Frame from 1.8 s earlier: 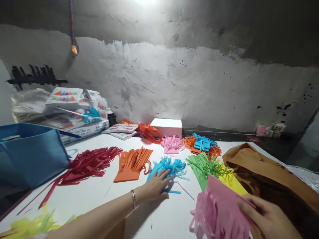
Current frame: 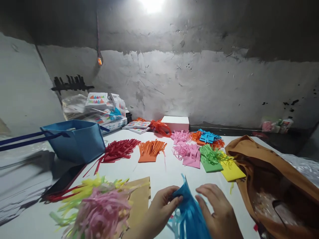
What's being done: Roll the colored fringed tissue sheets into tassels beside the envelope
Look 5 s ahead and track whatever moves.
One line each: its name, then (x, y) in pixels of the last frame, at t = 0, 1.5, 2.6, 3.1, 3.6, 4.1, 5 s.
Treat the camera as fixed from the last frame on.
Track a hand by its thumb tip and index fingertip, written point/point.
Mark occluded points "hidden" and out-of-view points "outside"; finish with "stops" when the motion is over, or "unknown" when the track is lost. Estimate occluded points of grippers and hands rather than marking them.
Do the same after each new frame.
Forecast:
folded blue fringed tissue stack: (188, 211) outside outside outside outside outside outside
left hand: (186, 198)/(187, 200) outside outside outside outside outside outside
right hand: (199, 195)/(197, 188) outside outside outside outside outside outside

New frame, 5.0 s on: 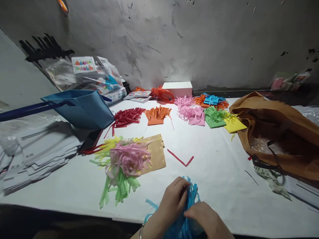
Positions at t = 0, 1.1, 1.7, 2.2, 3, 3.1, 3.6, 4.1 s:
folded blue fringed tissue stack: (187, 209) (193, 195) (190, 188) (193, 186) (195, 189) (195, 189) (196, 195) (195, 198)
left hand: (185, 189)/(192, 188) (177, 213)/(189, 195) (184, 173)/(185, 178) (194, 184)/(194, 181) (193, 185)/(197, 187) (194, 187)/(196, 188) (192, 186)/(190, 196) (188, 194)/(197, 194)
right hand: (188, 238)/(185, 216) (192, 154)/(192, 155) (204, 166)/(202, 162) (201, 184)/(198, 175) (201, 190)/(195, 186) (202, 189)/(196, 189) (199, 188)/(202, 195) (200, 190)/(195, 193)

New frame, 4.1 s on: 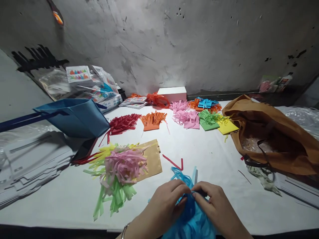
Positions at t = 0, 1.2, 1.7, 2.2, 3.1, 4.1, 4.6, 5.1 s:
folded blue fringed tissue stack: (187, 199) (154, 121) (171, 115) (173, 117) stops
blue fringed tissue sheet: hidden hidden hidden (212, 165) (221, 181) (199, 191) (200, 193) (197, 190)
left hand: (183, 198)/(191, 196) (149, 100)/(148, 102) (178, 120)/(178, 115) (199, 161)/(209, 152) (207, 217)/(222, 205) (190, 212)/(199, 206) (192, 205)/(198, 209) (188, 186)/(186, 191)

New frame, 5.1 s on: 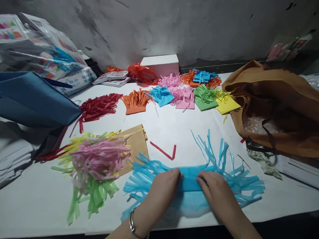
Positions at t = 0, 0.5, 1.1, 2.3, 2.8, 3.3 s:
blue fringed tissue sheet: (189, 181) (187, 178) (187, 182) (184, 183) (187, 181) (181, 181)
left hand: (179, 176)/(178, 181) (178, 170)/(177, 175) (176, 185)/(182, 189) (177, 183)/(179, 187) (170, 178)/(175, 183) (177, 181)/(180, 185)
right hand: (198, 179)/(198, 183) (196, 187)/(189, 183) (199, 186)/(190, 184) (194, 183)/(189, 189) (200, 177)/(197, 179) (185, 181)/(182, 186)

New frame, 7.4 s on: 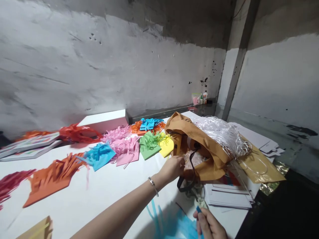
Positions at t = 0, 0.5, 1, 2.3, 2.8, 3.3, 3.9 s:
left hand: (187, 167)/(186, 166) outside outside outside outside outside outside

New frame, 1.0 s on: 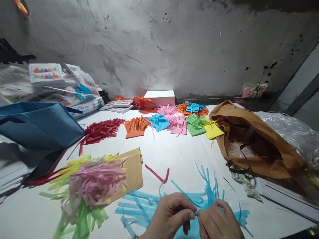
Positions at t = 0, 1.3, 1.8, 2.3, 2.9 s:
blue fringed tissue sheet: (197, 214) (195, 224) (196, 226) (196, 231) (194, 229)
left hand: (198, 213)/(196, 217) (196, 221)/(195, 222) (195, 225)/(194, 229) (196, 230)/(194, 232) (185, 228)/(191, 236)
right hand: (203, 214)/(198, 215) (197, 227)/(197, 237) (200, 227)/(198, 236) unknown

